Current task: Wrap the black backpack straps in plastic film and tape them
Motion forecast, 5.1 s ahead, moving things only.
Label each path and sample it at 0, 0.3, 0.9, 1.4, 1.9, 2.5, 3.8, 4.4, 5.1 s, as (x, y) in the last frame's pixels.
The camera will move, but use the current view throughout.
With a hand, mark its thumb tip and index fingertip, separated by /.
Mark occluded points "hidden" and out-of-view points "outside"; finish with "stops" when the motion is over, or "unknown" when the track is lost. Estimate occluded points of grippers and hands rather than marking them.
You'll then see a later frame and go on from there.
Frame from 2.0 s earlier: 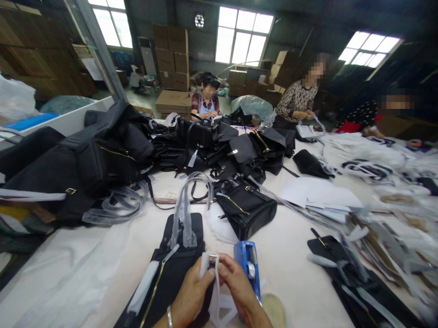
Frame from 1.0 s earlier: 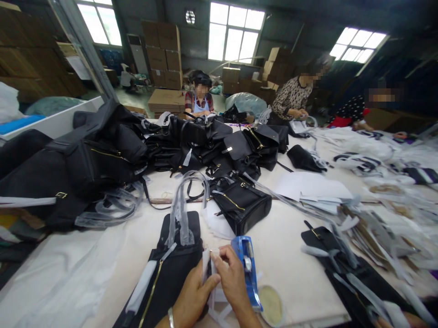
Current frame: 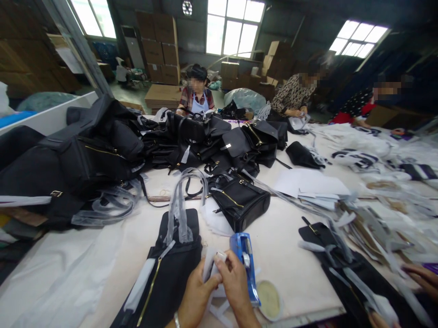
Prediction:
strap wrapped in white film: (211, 268) (212, 266) (211, 268) (218, 269) (218, 265) (207, 279) (205, 285) stops
left hand: (219, 272)/(220, 258) (218, 268)/(220, 265) (214, 262)/(217, 266) (216, 273)/(222, 264) (215, 278)/(224, 261) (214, 269)/(211, 267) (214, 271)/(212, 273) (213, 266)/(212, 271) (214, 271)/(213, 276)

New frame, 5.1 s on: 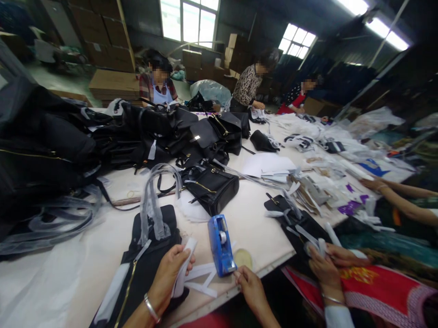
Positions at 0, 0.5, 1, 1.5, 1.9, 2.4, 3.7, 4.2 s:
piece of clear tape: (235, 269) (236, 272) (237, 271) (204, 258) (193, 249) hidden hidden hidden
left hand: (191, 250)/(192, 256) (191, 251)/(192, 258) (191, 251)/(192, 257) (195, 251)/(193, 256) (195, 253)/(192, 255) (188, 246)/(191, 250) (174, 261)/(187, 258) (186, 261)/(193, 255)
right hand: (237, 273)/(239, 283) (237, 273)/(238, 281) (238, 275)/(240, 284) (212, 261)/(207, 262) (203, 252)/(197, 247) (195, 243)/(195, 238) (187, 269)/(187, 260) (185, 266)/(189, 259)

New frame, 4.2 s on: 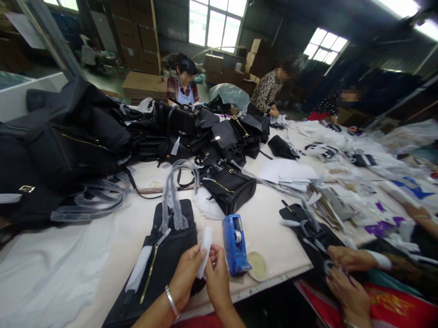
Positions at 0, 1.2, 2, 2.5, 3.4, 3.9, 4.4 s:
strap wrapped in white film: (204, 251) (213, 253) (213, 252) (215, 251) (216, 255) (217, 252) (214, 250)
piece of clear tape: hidden (248, 255) (252, 274) (251, 272) (216, 249) hidden hidden
left hand: (212, 249)/(215, 246) (218, 252)/(217, 258) (219, 251)/(218, 257) (219, 249)/(219, 255) (224, 253)/(224, 249) (225, 254)/(224, 252) (216, 241)/(219, 253)
right hand: (207, 255)/(209, 249) (252, 258)/(252, 267) (254, 274)/(256, 282) (251, 279)/(254, 285) (226, 253)/(217, 252) (225, 253)/(222, 243) (223, 248)/(219, 238)

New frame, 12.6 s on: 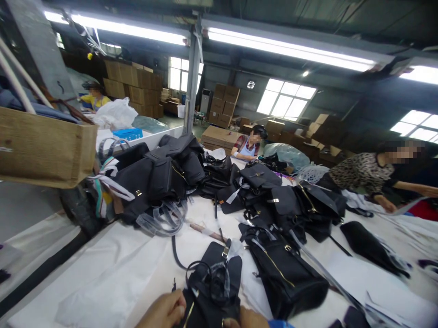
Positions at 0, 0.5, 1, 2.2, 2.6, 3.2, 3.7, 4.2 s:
black backpack with gold zipper: (214, 296) (215, 269) stops
yellow rubber bands: hidden (199, 227) (199, 227) (191, 216) (194, 227) (195, 235) (189, 242) (198, 241)
left hand: (183, 309)/(185, 315) (189, 222)/(196, 220) (192, 221)/(194, 222) (192, 209)/(193, 210) (196, 216)/(195, 217) (198, 223)/(198, 221) (191, 232)/(191, 234) (196, 227)/(198, 231)

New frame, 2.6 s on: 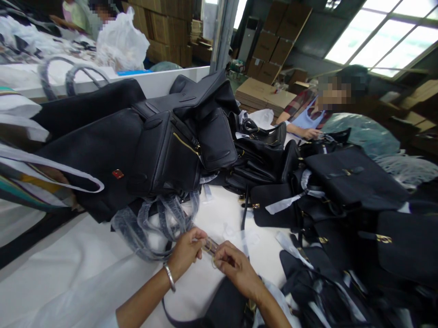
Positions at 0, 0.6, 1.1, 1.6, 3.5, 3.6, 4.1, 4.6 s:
yellow rubber bands: (204, 242) (203, 258) (192, 267) (205, 273) (196, 262) (205, 264) (205, 264) (203, 270)
left hand: (206, 240)/(206, 238) (208, 256)/(210, 244) (193, 271)/(192, 276) (203, 268)/(205, 276) (206, 253)/(205, 255) (214, 256)/(213, 258) (214, 254)/(212, 251) (207, 258)/(207, 257)
right hand: (219, 262)/(218, 265) (211, 258)/(211, 260) (208, 244)/(208, 246) (210, 260)/(211, 265) (219, 239)/(217, 240) (222, 254)/(220, 256) (234, 229)/(232, 226) (249, 206)/(245, 198)

